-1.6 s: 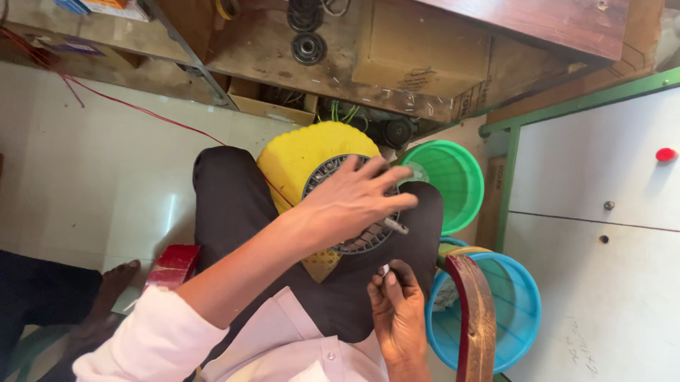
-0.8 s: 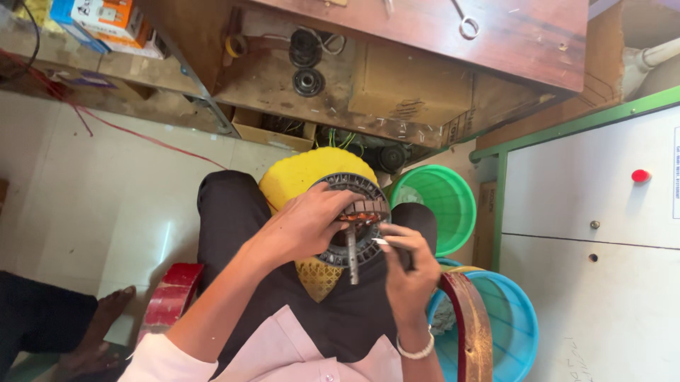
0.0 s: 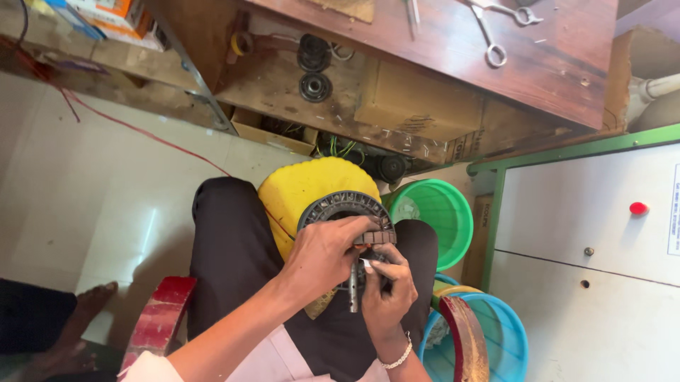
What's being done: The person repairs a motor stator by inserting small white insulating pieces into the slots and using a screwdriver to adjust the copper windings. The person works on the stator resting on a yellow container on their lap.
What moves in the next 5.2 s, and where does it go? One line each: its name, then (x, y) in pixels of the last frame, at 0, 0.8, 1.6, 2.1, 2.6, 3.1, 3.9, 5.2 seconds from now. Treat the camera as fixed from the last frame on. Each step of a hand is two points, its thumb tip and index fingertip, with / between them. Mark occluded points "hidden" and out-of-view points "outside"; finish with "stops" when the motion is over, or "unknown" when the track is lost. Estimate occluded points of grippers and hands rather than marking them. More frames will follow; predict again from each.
copper-wound motor stator with shaft: (367, 237) (362, 235) (355, 241) (353, 249) (364, 241) (368, 245) (362, 238) (357, 241)
small white insulating piece: (367, 263) (363, 263) (351, 268) (347, 276) (395, 265) (465, 53) (444, 62) (444, 62)
green-handled screwdriver: (415, 8) (415, 8) (415, 8) (415, 8) (415, 8) (415, 8) (512, 189) (410, 249)
left hand: (360, 249)/(373, 229) (362, 249)/(367, 225) (357, 250)/(354, 233) (358, 260)/(358, 236) (360, 254)/(362, 219) (365, 260)/(354, 231) (369, 253)/(372, 223) (362, 256)/(365, 232)
right hand: (367, 260)/(378, 262) (363, 261)/(374, 263) (353, 264)/(364, 267) (350, 267)/(361, 273) (400, 260)/(411, 263) (484, 50)/(486, 35) (511, 190)/(503, 179) (405, 244)/(399, 250)

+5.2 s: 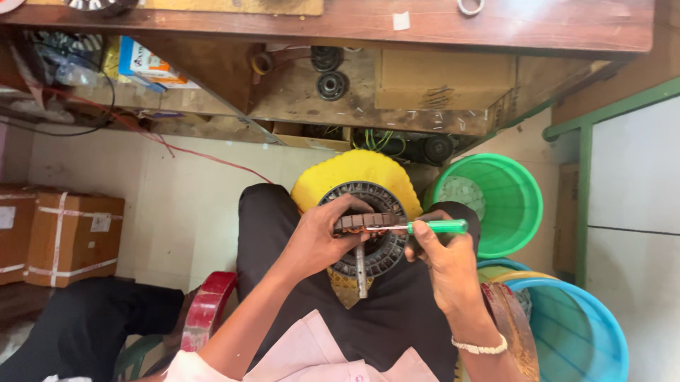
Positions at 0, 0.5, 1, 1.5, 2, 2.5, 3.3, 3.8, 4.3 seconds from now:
green-handled screwdriver: (422, 227) (417, 247) (427, 235) (411, 267) (412, 269) (401, 272) (433, 251) (422, 229) (411, 244)
right hand: (415, 222)/(413, 230) (407, 243)/(410, 242) (416, 235)/(420, 228) (394, 261)/(412, 257) (399, 260)/(417, 261) (385, 264)/(403, 261) (418, 252)/(435, 237) (402, 234)/(411, 220) (381, 242)/(394, 235)

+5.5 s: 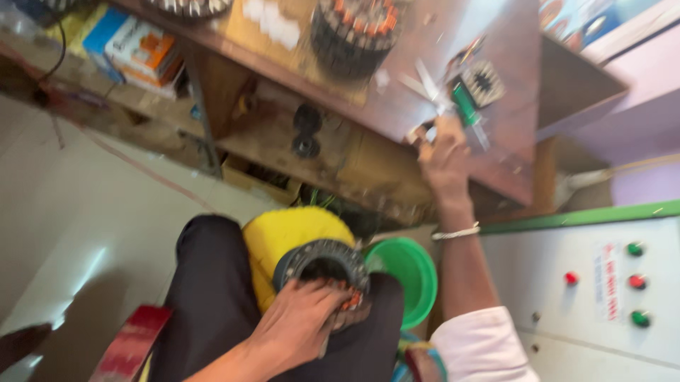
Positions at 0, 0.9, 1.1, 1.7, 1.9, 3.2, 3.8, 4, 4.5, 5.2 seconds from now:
copper-wound motor stator with shaft: (338, 306) (348, 276) (347, 274) (348, 277) (349, 277) (343, 280) (343, 286) (346, 295) (341, 293) (335, 290)
small white insulating piece: (412, 137) (368, 288) (363, 282) (355, 282) (354, 282) (341, 284) hidden hidden hidden hidden
left hand: (331, 321)/(347, 297) (348, 289)/(358, 265) (347, 289)/(359, 262) (348, 290)/(357, 260) (345, 290)/(358, 262) (347, 292)/(356, 267) (341, 299)/(356, 268) (337, 308)/(362, 280) (353, 301)/(368, 286) (341, 289)/(342, 281)
right hand: (416, 122)/(430, 115) (376, 291)/(378, 284) (369, 285)/(373, 279) (367, 288)/(367, 279) (365, 288)/(368, 279) (362, 297)/(350, 285) (364, 309)/(350, 294) (364, 306)/(353, 292) (345, 297)/(339, 281) (354, 304)/(355, 284)

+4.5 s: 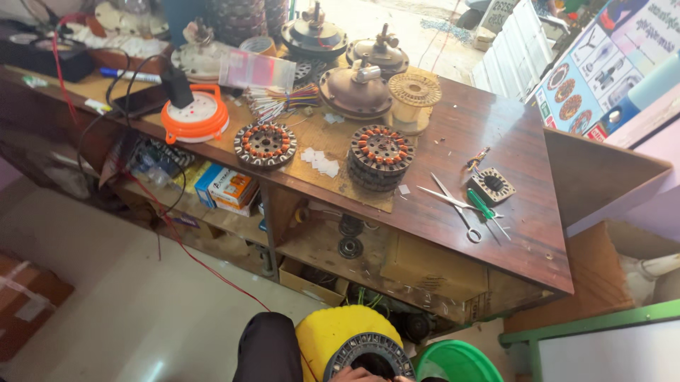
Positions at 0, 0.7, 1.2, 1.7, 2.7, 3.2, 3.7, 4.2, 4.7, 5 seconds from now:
left hand: outside/(398, 375) (373, 380)/(374, 371) outside outside outside outside/(388, 380) outside outside outside outside
right hand: outside/(373, 374) outside/(391, 381) outside outside outside outside outside/(401, 370) outside/(395, 380) outside/(392, 380) outside/(389, 381)

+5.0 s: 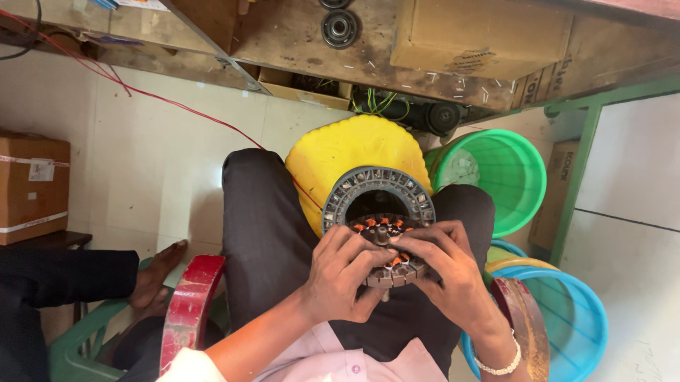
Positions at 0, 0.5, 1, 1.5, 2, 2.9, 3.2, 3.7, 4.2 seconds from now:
copper-wound motor stator with shaft: (386, 251) (387, 254) (383, 236) (396, 242) (385, 237) (391, 231) (394, 233) (403, 236) (401, 231)
left hand: (383, 284)/(389, 254) (387, 284)/(391, 255) (368, 237)/(369, 202) (408, 281)/(393, 227) (381, 255)/(399, 218) (389, 246)/(398, 213) (390, 250)/(396, 222) (391, 255)/(403, 228) (392, 247)/(410, 212)
right hand: (407, 275)/(399, 238) (408, 276)/(401, 240) (366, 300)/(393, 267) (473, 282)/(465, 274) (417, 268)/(423, 246) (426, 238)/(416, 244) (416, 242)/(415, 242) (427, 248)/(447, 236) (418, 252)/(420, 238)

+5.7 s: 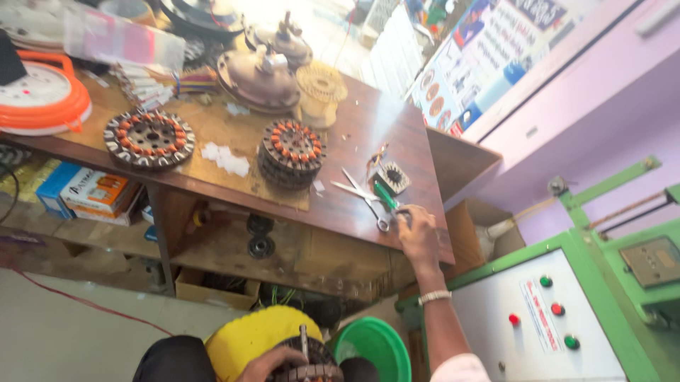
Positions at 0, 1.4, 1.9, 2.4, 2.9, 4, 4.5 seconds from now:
green-handled screwdriver: (389, 199) (319, 351) (336, 346) (311, 357) (316, 363) (318, 378) (363, 218)
left hand: (299, 375)/(306, 358) (303, 381)/(309, 351) (307, 381)/(307, 356) outside/(310, 355) (314, 379)/(317, 348) outside/(316, 353) (292, 352)/(293, 337)
right hand: (400, 213)/(401, 206) (341, 358)/(369, 329) (350, 350)/(377, 316) (327, 362)/(344, 332) (336, 377)/(357, 361) outside/(358, 367) (371, 209)/(372, 201)

